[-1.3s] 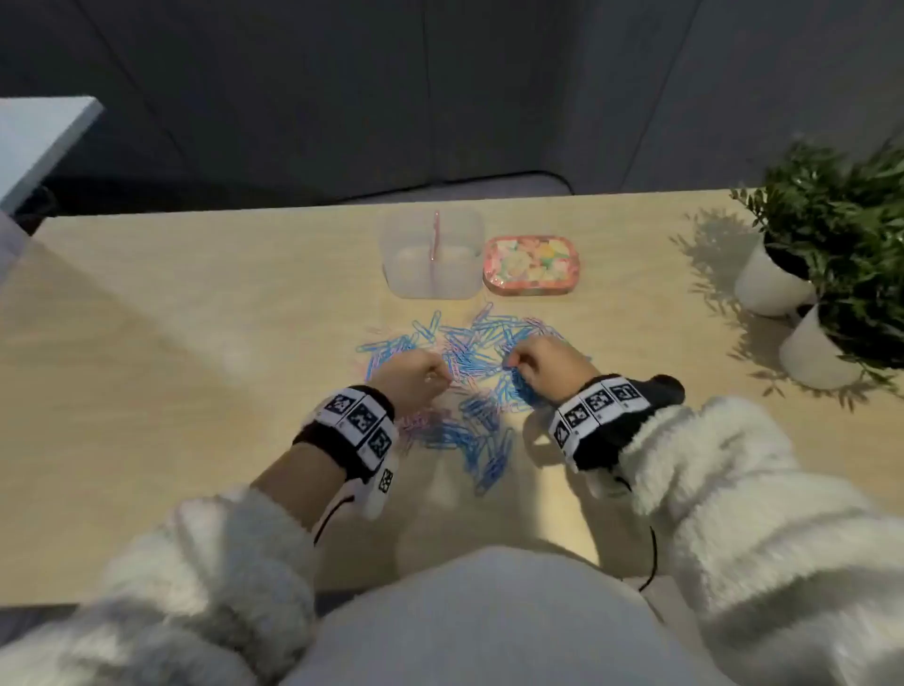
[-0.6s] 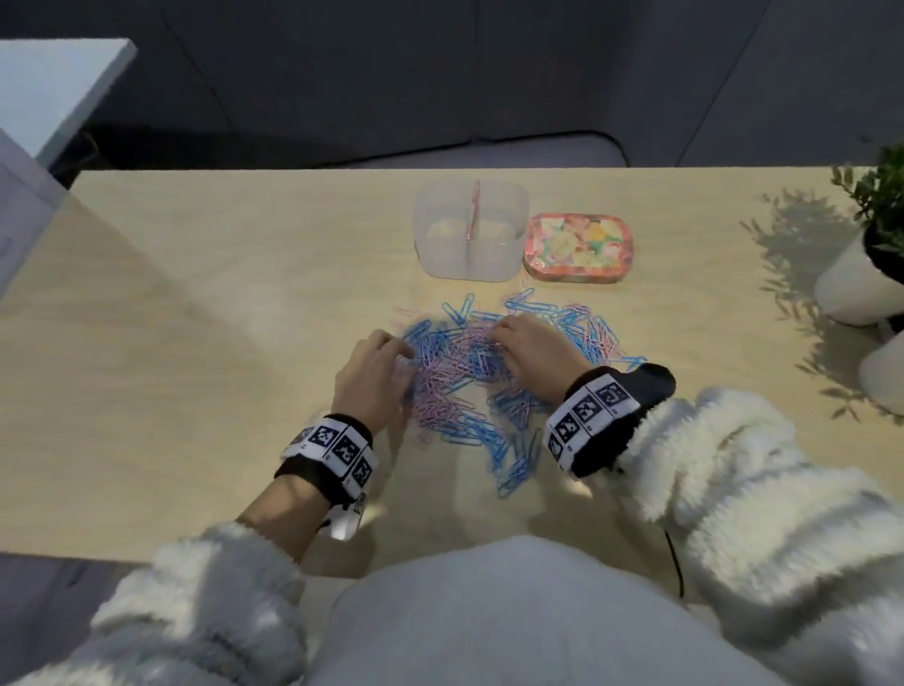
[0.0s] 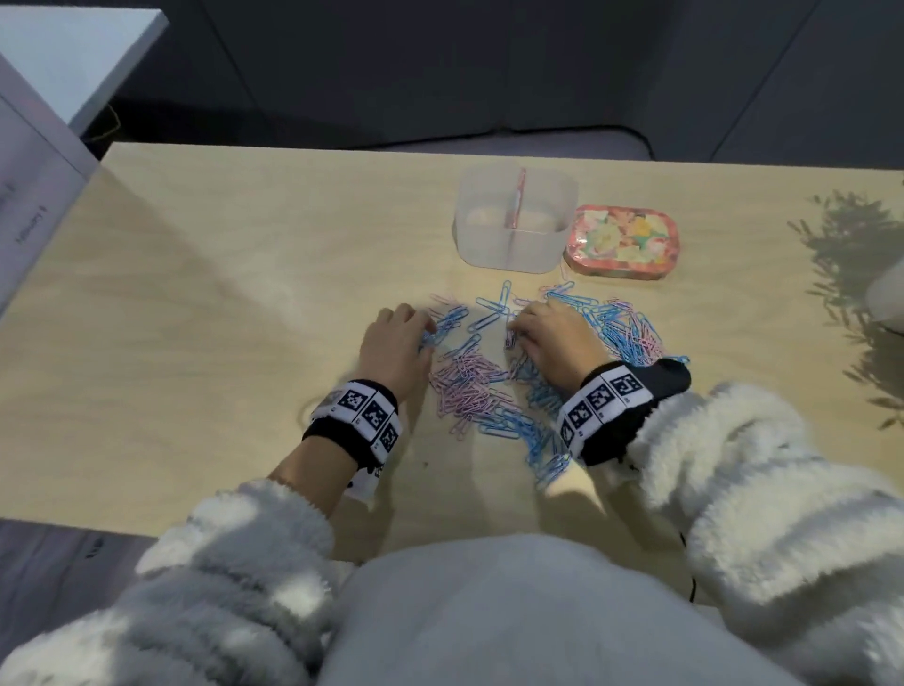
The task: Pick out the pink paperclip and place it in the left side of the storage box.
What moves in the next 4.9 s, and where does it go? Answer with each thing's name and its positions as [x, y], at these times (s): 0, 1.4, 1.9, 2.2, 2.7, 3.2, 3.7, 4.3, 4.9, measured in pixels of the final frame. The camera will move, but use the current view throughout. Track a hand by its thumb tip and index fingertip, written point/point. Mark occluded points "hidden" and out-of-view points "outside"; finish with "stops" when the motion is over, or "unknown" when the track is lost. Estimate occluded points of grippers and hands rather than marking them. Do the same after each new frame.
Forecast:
small bunch of blue paperclips: [439, 328] [387, 336] stops
pink paperclip: [511, 332] [499, 229] [483, 217] stops
pinch of pink paperclips: hidden hidden hidden hidden hidden [463, 364] [463, 364] [451, 372] [493, 340]
left hand: [431, 341]/[432, 329] [433, 370]/[434, 365] [441, 388]/[426, 377] [431, 390]/[428, 384] [425, 397]/[420, 382] [433, 378]/[433, 368] [456, 398]/[441, 382] [439, 387]/[446, 371] [450, 359]/[442, 358]
right hand: [521, 332]/[510, 327] [511, 224]/[491, 227] [489, 360]/[483, 364] [457, 374]/[454, 372] [472, 369]/[467, 364] [503, 354]/[491, 350] [484, 364]/[479, 353] [459, 378]/[450, 368] [497, 344]/[496, 342]

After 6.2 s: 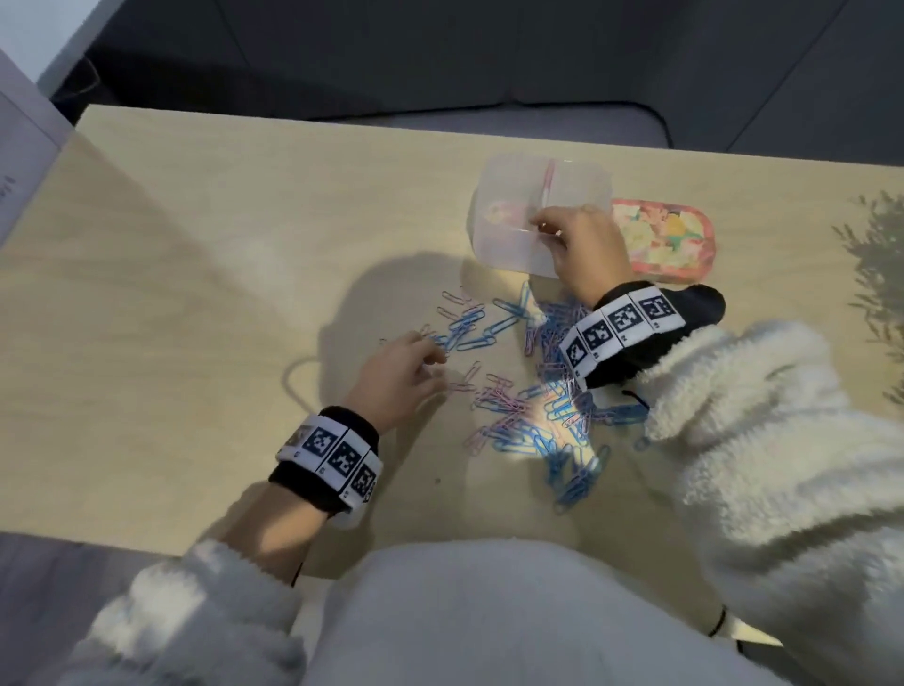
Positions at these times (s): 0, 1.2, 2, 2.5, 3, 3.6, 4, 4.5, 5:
small bunch of blue paperclips: [412, 359] [412, 359] [403, 356] [402, 352] [400, 365] [416, 370] [384, 342] [389, 349] [377, 339]
pinch of pink paperclips: [531, 226] [496, 236] stops
left hand: [447, 377]/[443, 363] [454, 388]/[454, 379] [380, 361]/[381, 355] [387, 333]/[384, 336] [399, 370]/[396, 367] [413, 368]/[408, 366] [408, 378]/[406, 375] [384, 370]/[382, 371] [378, 349]/[367, 341]
right hand: [551, 236]/[529, 216] [516, 243]/[513, 241] [430, 392]/[432, 390] [440, 320]/[426, 315] [486, 337]/[476, 341] [439, 338]/[429, 340] [423, 357]/[424, 362] [460, 334]/[442, 314] [410, 346]/[400, 340]

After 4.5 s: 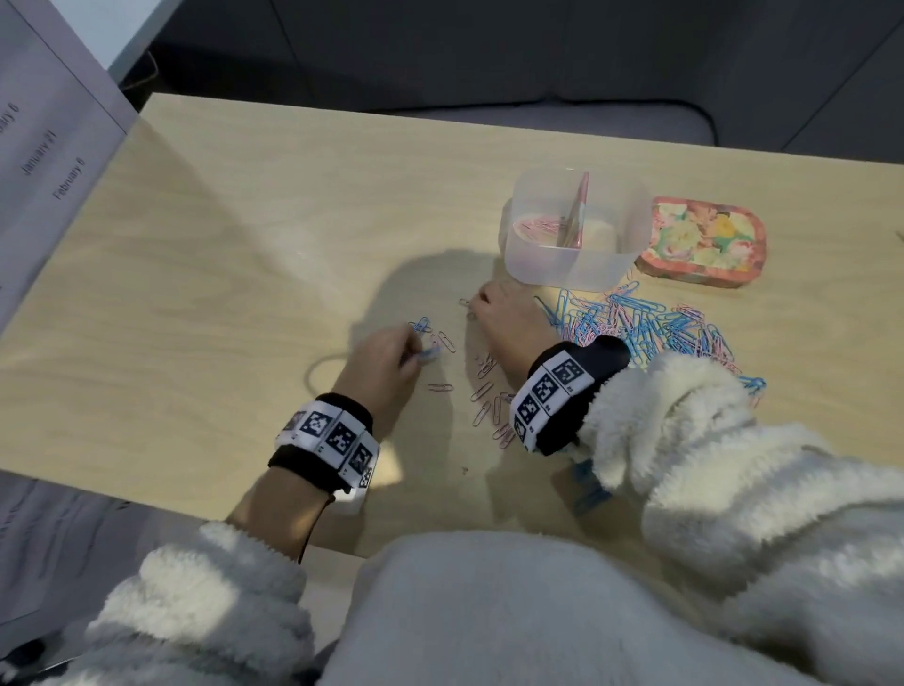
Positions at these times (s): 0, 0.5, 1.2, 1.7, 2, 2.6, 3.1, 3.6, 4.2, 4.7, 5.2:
small bunch of blue paperclips: [425, 337] [414, 327] [365, 325] [386, 325] stops
bunch of pink paperclips: hidden hidden [489, 370] [489, 370] [489, 370] [470, 373] [477, 376] [469, 362] [544, 224] stops
left hand: [418, 357]/[416, 358] [414, 337]/[403, 328] [435, 332]/[439, 326] [485, 335]/[479, 342] [499, 319]/[504, 307] [436, 392]/[437, 356] [487, 430]/[458, 347] [459, 368]/[456, 363] [492, 290]/[488, 284] [538, 202]/[539, 205] [458, 299]/[467, 298]
right hand: [495, 326]/[478, 305] [445, 335]/[434, 329] [510, 319]/[495, 312] [556, 335]/[541, 327] [553, 364]/[543, 357] [524, 372]/[509, 358] [485, 429]/[480, 341] [474, 360]/[479, 357] [548, 202]/[544, 205] [576, 201]/[557, 219] [513, 337]/[510, 328]

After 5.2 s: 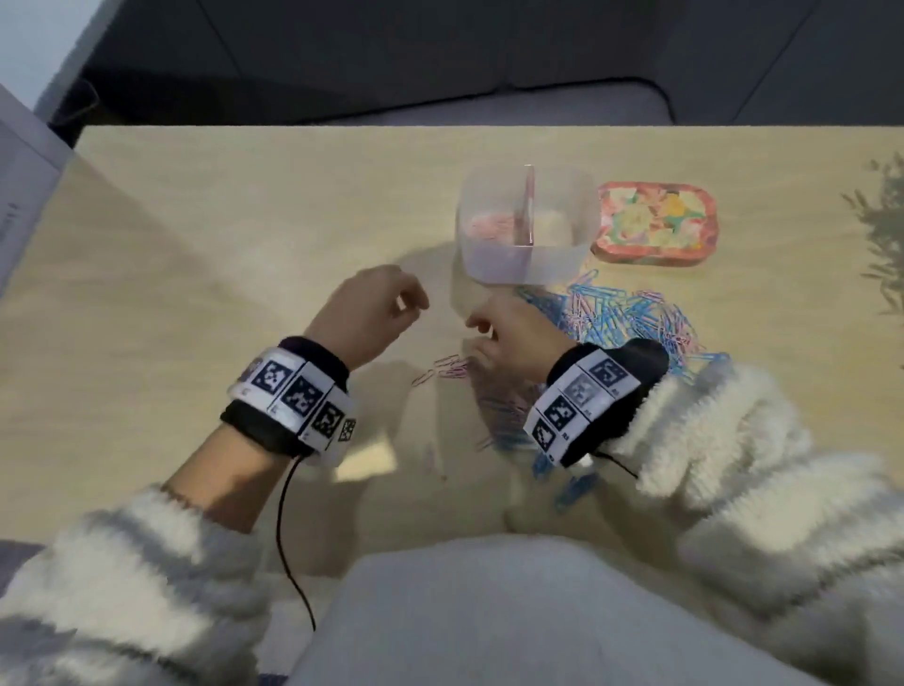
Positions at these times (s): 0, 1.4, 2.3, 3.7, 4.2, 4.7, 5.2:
few pink paperclips: hidden hidden hidden hidden [518, 403] [528, 406] [496, 210]
left hand: [414, 309]/[424, 308] [339, 433]/[326, 430] [409, 391]/[420, 396] [484, 361]/[486, 378] [483, 377]/[483, 380] [480, 397]/[471, 394] [470, 385]/[465, 381]
right hand: [476, 340]/[473, 331] [478, 336]/[490, 335] [468, 381]/[460, 373] [505, 197]/[491, 195] [528, 405]/[514, 390] [532, 398]/[531, 399] [503, 204]/[496, 200]

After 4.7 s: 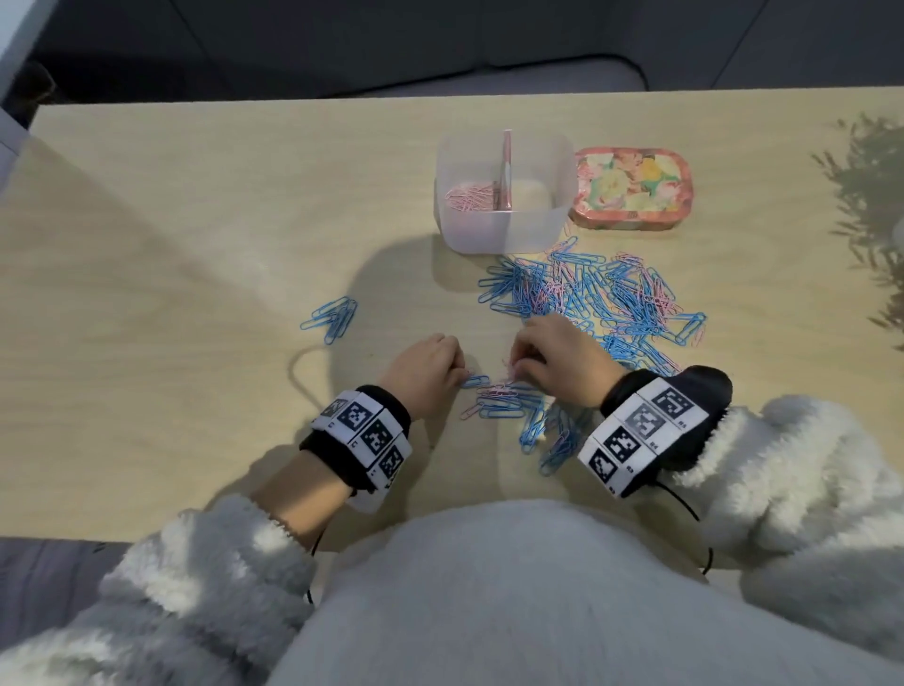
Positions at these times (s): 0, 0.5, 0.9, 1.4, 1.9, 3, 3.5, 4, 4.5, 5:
blue paperclip: [475, 382] [466, 378] [466, 378] [466, 378] [466, 378] [473, 363] [466, 368] stops
few pink paperclips: [513, 373] [473, 174] hidden hidden hidden hidden hidden hidden hidden hidden
small bunch of pink paperclips: hidden hidden hidden hidden hidden [457, 362] [497, 339] [512, 343] [517, 358] [489, 325]
small bunch of pink paperclips: hidden hidden hidden hidden hidden [568, 342] [589, 358] [597, 344] [560, 332] [559, 373]
left hand: [465, 367]/[456, 365] [454, 354]/[450, 352] [466, 181]/[482, 194] [519, 284]/[514, 290] [512, 338]/[506, 335] [469, 366]/[471, 364] [513, 314]/[526, 328] [519, 344]/[515, 351] [528, 363]/[507, 358] [501, 327]/[504, 327]
right hand: [516, 364]/[516, 366] [480, 168]/[472, 164] [562, 236]/[546, 245] [541, 327]/[539, 326] [594, 314]/[585, 336] [571, 351]/[560, 338] [584, 350]/[566, 342] [602, 348]/[591, 347] [559, 337]/[562, 341] [547, 378]/[551, 382]

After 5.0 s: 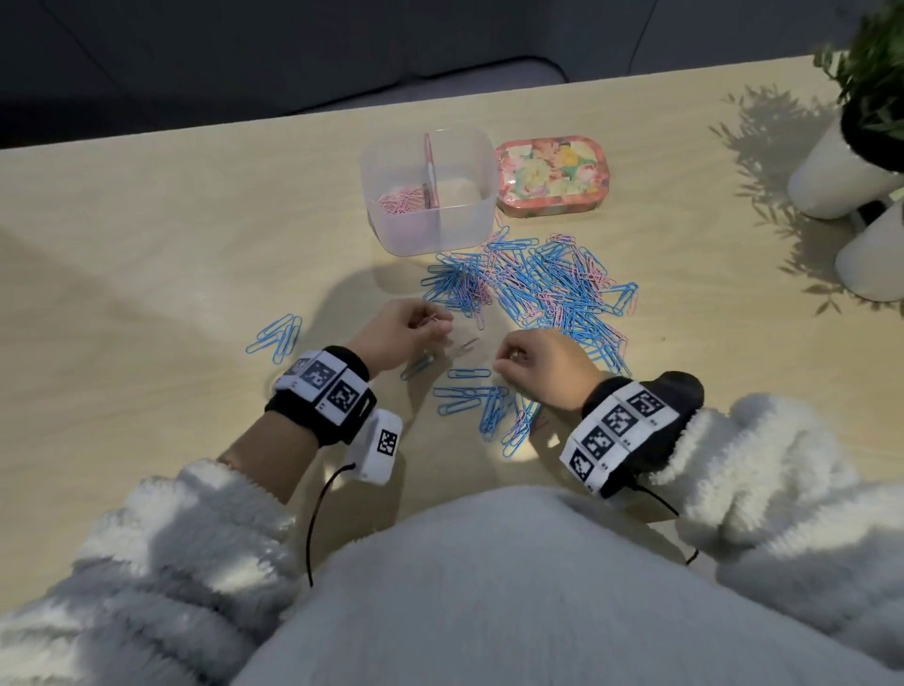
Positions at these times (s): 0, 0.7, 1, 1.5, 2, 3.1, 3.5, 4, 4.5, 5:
small bunch of pink paperclips: [435, 321] [464, 313] [470, 330] [463, 290] hidden [416, 192] hidden hidden hidden hidden
small bunch of pink paperclips: [508, 358] [538, 351] [533, 323] [525, 275] [443, 170] hidden hidden hidden hidden hidden
left hand: [447, 322]/[450, 321] [464, 309]/[461, 324] [475, 347]/[462, 337] [463, 300]/[470, 301] [479, 327]/[482, 314] [411, 185]/[411, 159] [452, 295]/[462, 295] [418, 301]/[426, 302] [413, 328]/[417, 324] [443, 301]/[434, 277]
right hand: [498, 364]/[503, 368] [520, 356]/[525, 363] [500, 333]/[506, 338] [518, 285]/[520, 287] [451, 162]/[442, 179] [484, 297]/[478, 281] [480, 317]/[480, 322] [512, 277]/[515, 289] [483, 339]/[489, 346] [487, 302]/[499, 305]

